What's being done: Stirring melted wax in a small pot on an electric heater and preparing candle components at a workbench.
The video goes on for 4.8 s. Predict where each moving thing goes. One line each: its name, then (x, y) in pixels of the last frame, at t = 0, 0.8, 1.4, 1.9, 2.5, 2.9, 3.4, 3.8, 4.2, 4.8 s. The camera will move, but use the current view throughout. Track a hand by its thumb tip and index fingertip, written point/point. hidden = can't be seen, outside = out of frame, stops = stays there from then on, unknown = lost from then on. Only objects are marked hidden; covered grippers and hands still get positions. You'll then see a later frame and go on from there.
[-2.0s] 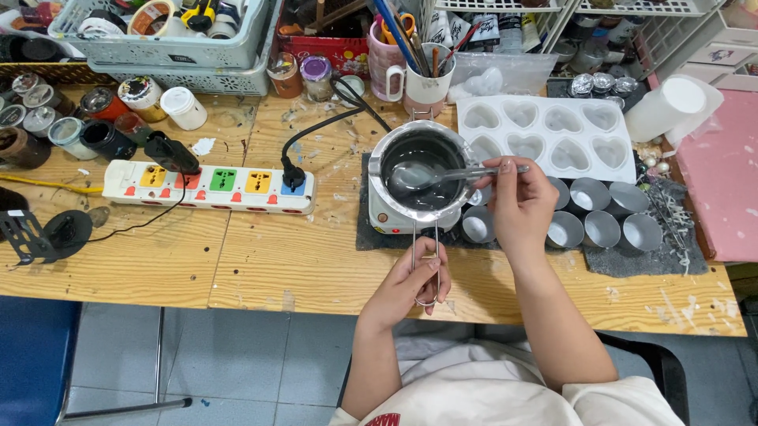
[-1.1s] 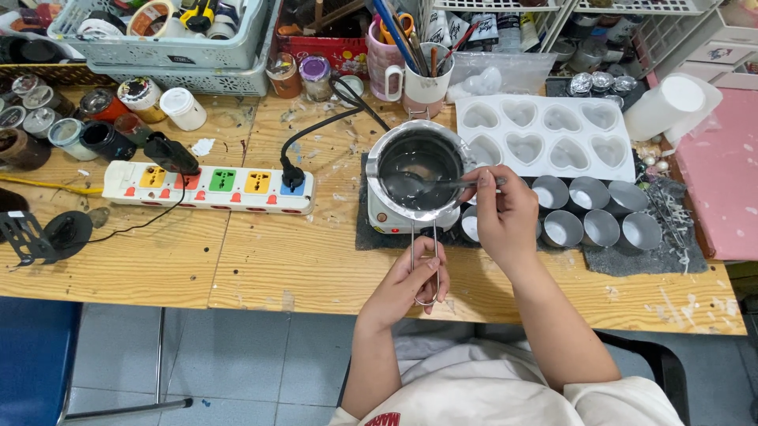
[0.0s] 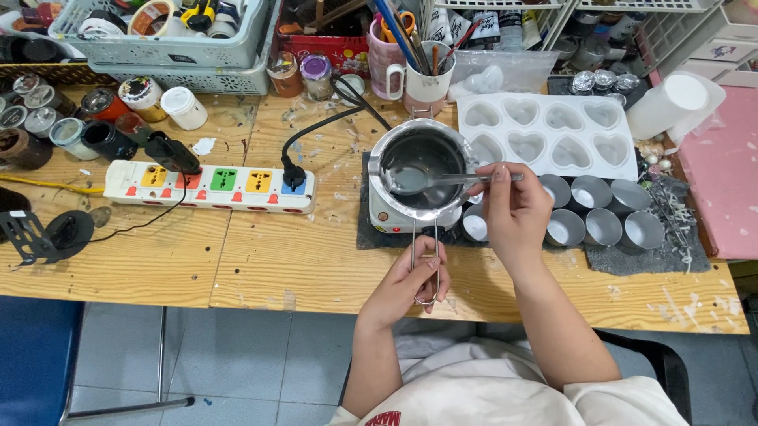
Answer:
metal spoon: (450, 179) (457, 181) (455, 181) (455, 201) (453, 185) (451, 183) (459, 188) (461, 200) (457, 202) (470, 190)
right hand: (497, 171)/(484, 172) (506, 179)/(492, 182) (487, 180)/(478, 182) (481, 178)/(472, 178) (482, 179)/(473, 180) (498, 174)/(481, 176) (509, 176)/(494, 180) (506, 202)/(493, 202) (500, 210)/(489, 212) (531, 177)/(510, 183)

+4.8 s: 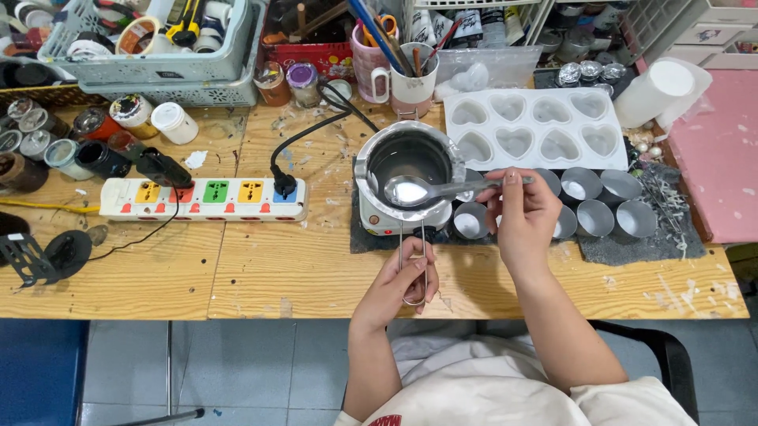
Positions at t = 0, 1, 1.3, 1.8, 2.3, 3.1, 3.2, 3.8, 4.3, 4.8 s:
small steel melting pot with wire handle: (409, 169) (402, 168) (404, 169) (405, 171) (399, 171) (403, 169) (405, 169) (398, 172) (395, 163) (392, 160)
metal spoon: (452, 188) (730, 183) (637, 156) (422, 178) (405, 180) (406, 168) (399, 173) (402, 161) (404, 137) (422, 138)
left hand: (422, 258)/(430, 260) (414, 253)/(423, 254) (419, 253)/(427, 255) (420, 256)/(428, 258) (416, 252)/(424, 255) (384, 241)/(408, 247) (370, 240)/(403, 243) (326, 212)/(349, 222) (341, 182)/(340, 193) (339, 178)/(335, 195)
right hand: (511, 172)/(492, 179) outside/(743, 202) (724, 175)/(695, 173) (460, 170)/(450, 170) (434, 178)/(433, 175) (449, 180)/(425, 177) (454, 185)/(415, 187) (461, 158)/(415, 165) (448, 131)/(417, 140) (460, 151)/(448, 143)

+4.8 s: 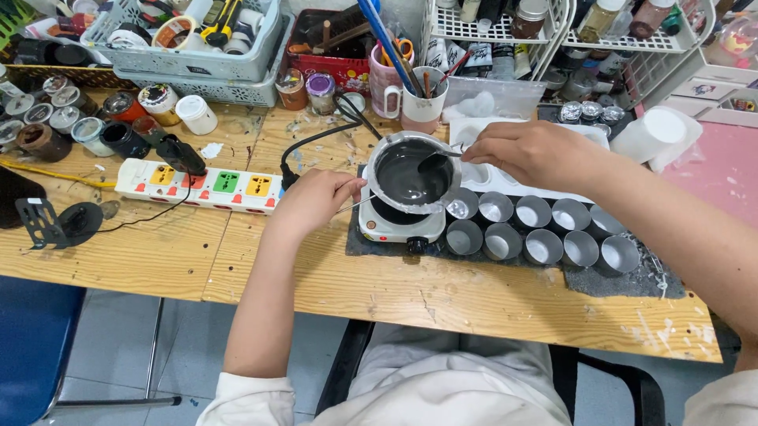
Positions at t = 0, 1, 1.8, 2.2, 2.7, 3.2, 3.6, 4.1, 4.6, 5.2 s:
metal spoon: (445, 155) (415, 148) (436, 180) (422, 185) (398, 143) (384, 171) (408, 192) (409, 142) (385, 165) (404, 194)
left hand: (362, 182)/(355, 198) (343, 166)/(333, 175) (346, 168)/(333, 185) (347, 174)/(335, 192) (348, 169)/(338, 180) stops
right hand: (480, 171)/(469, 163) (457, 151)/(432, 151) (450, 190)/(456, 179) (434, 177)/(435, 169) (401, 120)/(404, 123) (400, 165)/(383, 163) (437, 194)/(414, 194) (412, 124)/(417, 120) (397, 148)/(380, 148) (438, 202)/(413, 203)

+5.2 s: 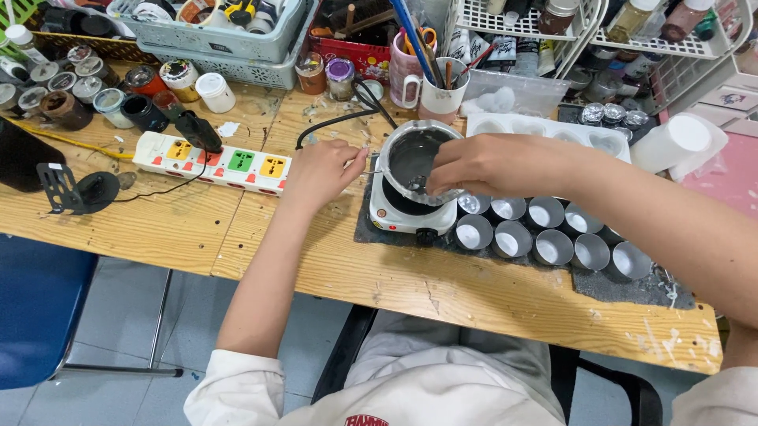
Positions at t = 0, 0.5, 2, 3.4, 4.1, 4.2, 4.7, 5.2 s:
metal spoon: (423, 183) (445, 175) (439, 141) (445, 167) (442, 143) (448, 148) (449, 162) (439, 179)
left hand: (366, 153)/(354, 163) (365, 155)/(353, 166) (386, 210)/(367, 214) (397, 220)/(400, 223) (415, 217)/(435, 246) (420, 218)/(442, 246) (426, 219)/(452, 246) (428, 218)/(458, 243)
right hand: (457, 193)/(431, 193) (492, 188)/(465, 187) (471, 153)/(461, 145) (460, 148)/(460, 152) (472, 152)/(466, 144) (476, 158)/(473, 147) (472, 165)/(478, 165) (454, 167)/(456, 170)

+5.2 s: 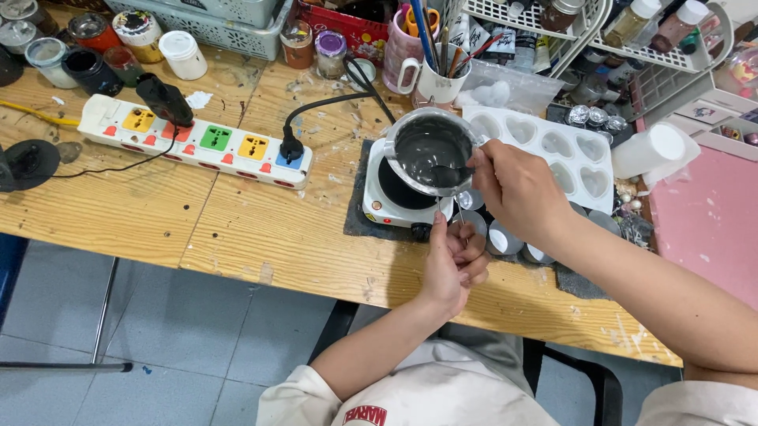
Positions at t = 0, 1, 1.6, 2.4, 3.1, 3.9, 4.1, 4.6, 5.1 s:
metal spoon: (457, 173) (466, 169) (468, 157) (450, 121) (462, 151) (471, 144) (477, 148) (480, 140) (471, 152)
left hand: (436, 212)/(465, 240) (434, 211)/(461, 239) (435, 211)/(462, 240) (419, 208)/(441, 240) (417, 209)/(429, 243) (416, 216)/(437, 252) stops
right hand: (476, 161)/(477, 165) (493, 170)/(499, 169) (478, 171)/(494, 167) (459, 102)/(472, 105) (472, 141)/(468, 141) (493, 122)/(483, 133) (501, 115)/(494, 131) (504, 139)/(506, 134) (495, 167)/(495, 162)

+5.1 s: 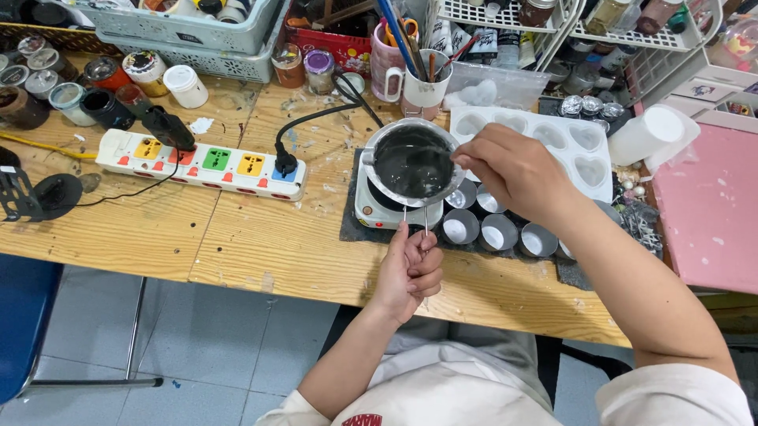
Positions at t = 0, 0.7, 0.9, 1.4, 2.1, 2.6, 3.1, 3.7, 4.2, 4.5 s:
metal spoon: (438, 150) (445, 153) (431, 164) (422, 179) (445, 171) (435, 160) (451, 154) (418, 144) (391, 158) (410, 148)
left hand: (401, 220)/(422, 250) (399, 217)/(419, 247) (391, 212)/(407, 241) (368, 210)/(385, 240) (385, 220)/(403, 247) (394, 221)/(413, 249) (393, 220)/(421, 251) (399, 223)/(428, 251) (391, 220)/(412, 250) (374, 211)/(387, 243)
right hand: (463, 162)/(463, 157) (467, 146)/(464, 147) (461, 161)/(453, 159) (449, 187)/(444, 177) (464, 183)/(463, 176) (457, 176)/(456, 170) (465, 155)/(470, 155) (416, 87)/(430, 100) (386, 121)/(394, 132) (429, 146)/(421, 143)

